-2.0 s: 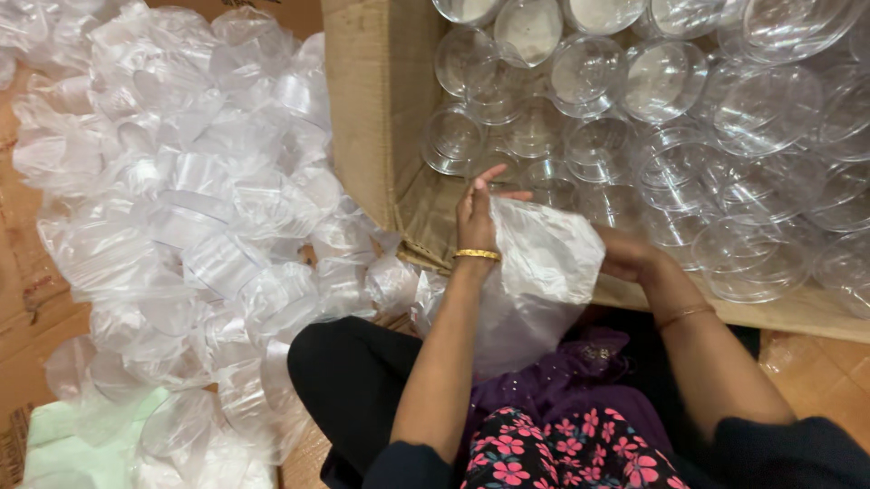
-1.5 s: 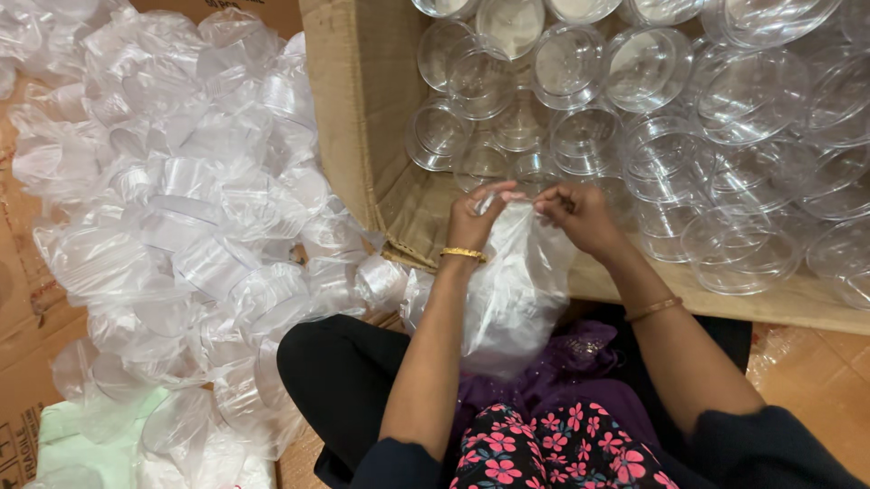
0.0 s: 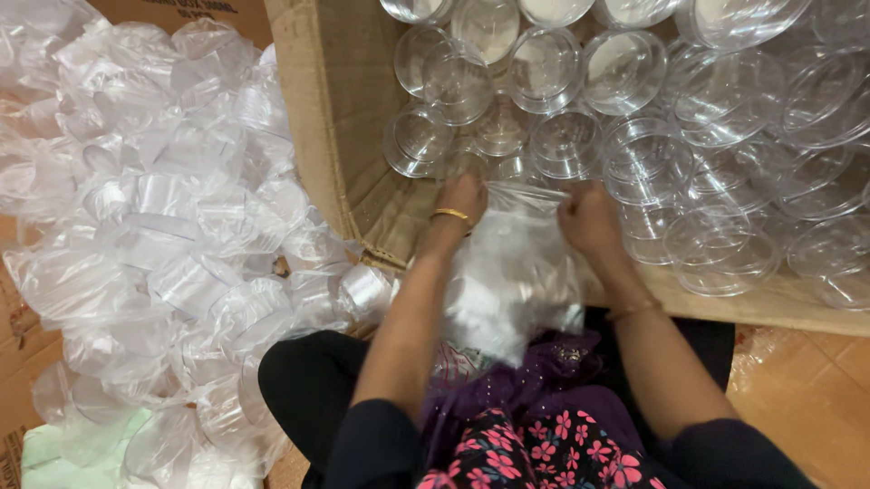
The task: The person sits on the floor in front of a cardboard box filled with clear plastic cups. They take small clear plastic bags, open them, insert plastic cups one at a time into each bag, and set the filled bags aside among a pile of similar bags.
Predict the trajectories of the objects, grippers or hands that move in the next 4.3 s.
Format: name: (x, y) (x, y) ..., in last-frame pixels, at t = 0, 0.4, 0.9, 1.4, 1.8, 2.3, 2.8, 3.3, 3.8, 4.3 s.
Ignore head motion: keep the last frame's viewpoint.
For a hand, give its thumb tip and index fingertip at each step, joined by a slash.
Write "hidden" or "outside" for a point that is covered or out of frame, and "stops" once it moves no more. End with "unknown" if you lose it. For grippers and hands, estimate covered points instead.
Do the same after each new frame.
thin clear plastic bag: (511, 272) (490, 278) (506, 238) (424, 280) (175, 145) (175, 145) hidden hidden hidden hidden
clear plastic cup: hidden (508, 203) (506, 241) (422, 288) (162, 145) (162, 145) hidden hidden hidden hidden
thin clear plastic bag: hidden hidden hidden hidden (498, 265) (496, 261) (455, 295) (498, 295) (483, 288) (493, 283)
clear plastic cup: hidden hidden hidden hidden hidden (499, 88) (507, 188) (483, 163) stops
left hand: (484, 190)/(478, 188) (475, 199)/(470, 193) (468, 225)/(468, 229) (431, 166)/(447, 162) (458, 172)/(443, 162) (450, 168)/(431, 165) (444, 217)/(425, 227) (485, 170)/(486, 181) (477, 186)/(489, 192) (452, 183)/(465, 188)
right hand: (565, 202)/(563, 188) (557, 220)/(557, 212) (529, 211)/(516, 220) (411, 208)/(411, 231) (326, 109)/(315, 92) (502, 120)/(510, 61) (537, 152)/(554, 188) (522, 173)/(512, 163) (513, 187)/(511, 184) (551, 196)/(561, 226)

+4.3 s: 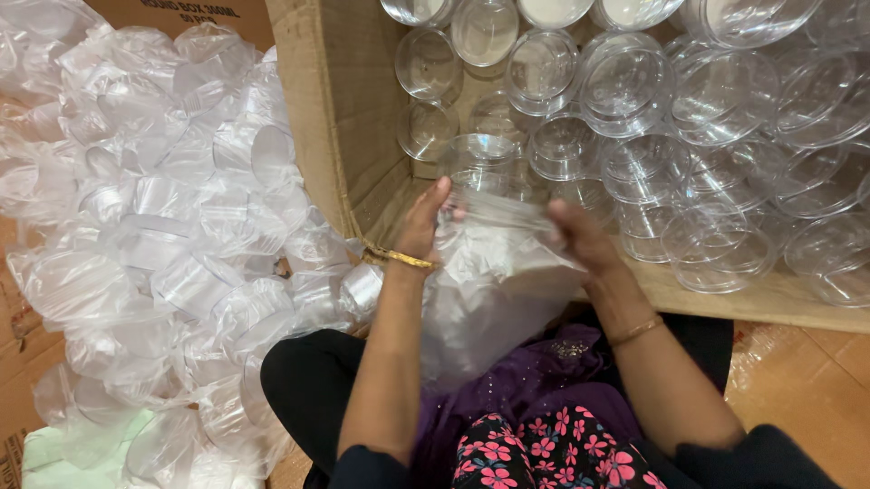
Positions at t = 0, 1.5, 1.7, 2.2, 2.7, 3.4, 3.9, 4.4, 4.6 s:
thin clear plastic bag: (492, 283) (506, 229) (486, 244) (347, 147) (195, 40) stops
clear plastic cup: (483, 166) (509, 237) (488, 255) (365, 170) (197, 53) stops
thin clear plastic bag: hidden hidden hidden (475, 256) (466, 257) (459, 261) (494, 255) (504, 284) (506, 250)
left hand: (451, 184)/(464, 189) (489, 165)/(487, 166) (466, 159)/(468, 157) (464, 170)/(482, 173) (472, 187)/(479, 180) (466, 176)/(479, 181) (458, 191)/(464, 200) (468, 219)/(460, 219) (475, 190)/(471, 190)
right hand: (549, 196)/(560, 225) (529, 169)/(516, 178) (463, 207)/(497, 223) (389, 69)/(376, 75) (496, 207)/(491, 207) (497, 203)/(501, 202) (581, 212)/(557, 218) (561, 220)/(557, 214) (544, 204)/(536, 188)

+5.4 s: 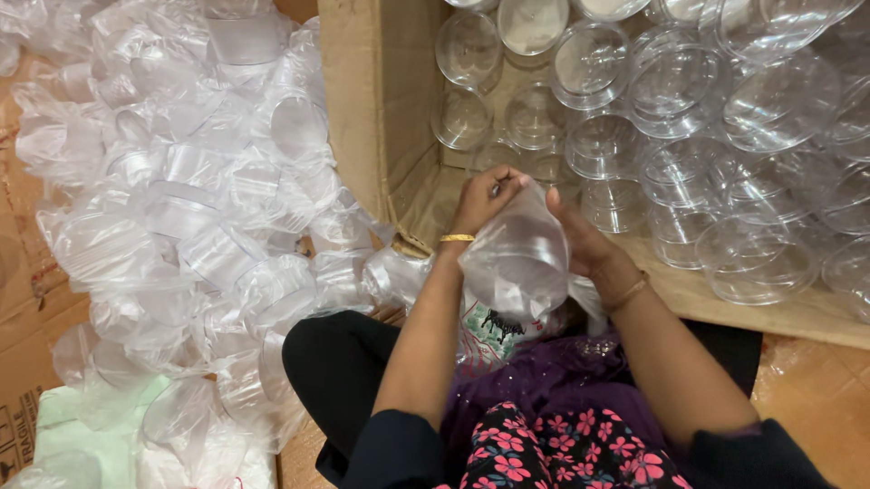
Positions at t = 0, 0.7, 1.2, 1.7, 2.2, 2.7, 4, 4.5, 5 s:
thin clear plastic bag: (517, 251) (217, 69) stops
clear plastic cup: (519, 265) (217, 68) stops
thin clear plastic bag: hidden (507, 235) (522, 242) (513, 252) (516, 247) (537, 243) (595, 170) (538, 222) (538, 232)
clear plastic cup: hidden hidden hidden hidden hidden hidden (596, 196) (541, 225) (543, 234)
left hand: (518, 182)/(520, 182) (490, 163)/(508, 162) (534, 170)/(550, 180) (511, 172)/(529, 186) (533, 207)/(541, 195) (552, 195)/(552, 205) (561, 119)/(563, 105) (504, 189)/(502, 204) (537, 148)/(544, 147)
right hand: (546, 189)/(513, 192) (434, 114)/(419, 111) (577, 195)/(570, 192) (543, 233)/(546, 195) (553, 219)/(548, 211) (594, 192)/(587, 192) (670, 139)/(665, 128) (584, 191)/(571, 189) (573, 183)/(547, 189)

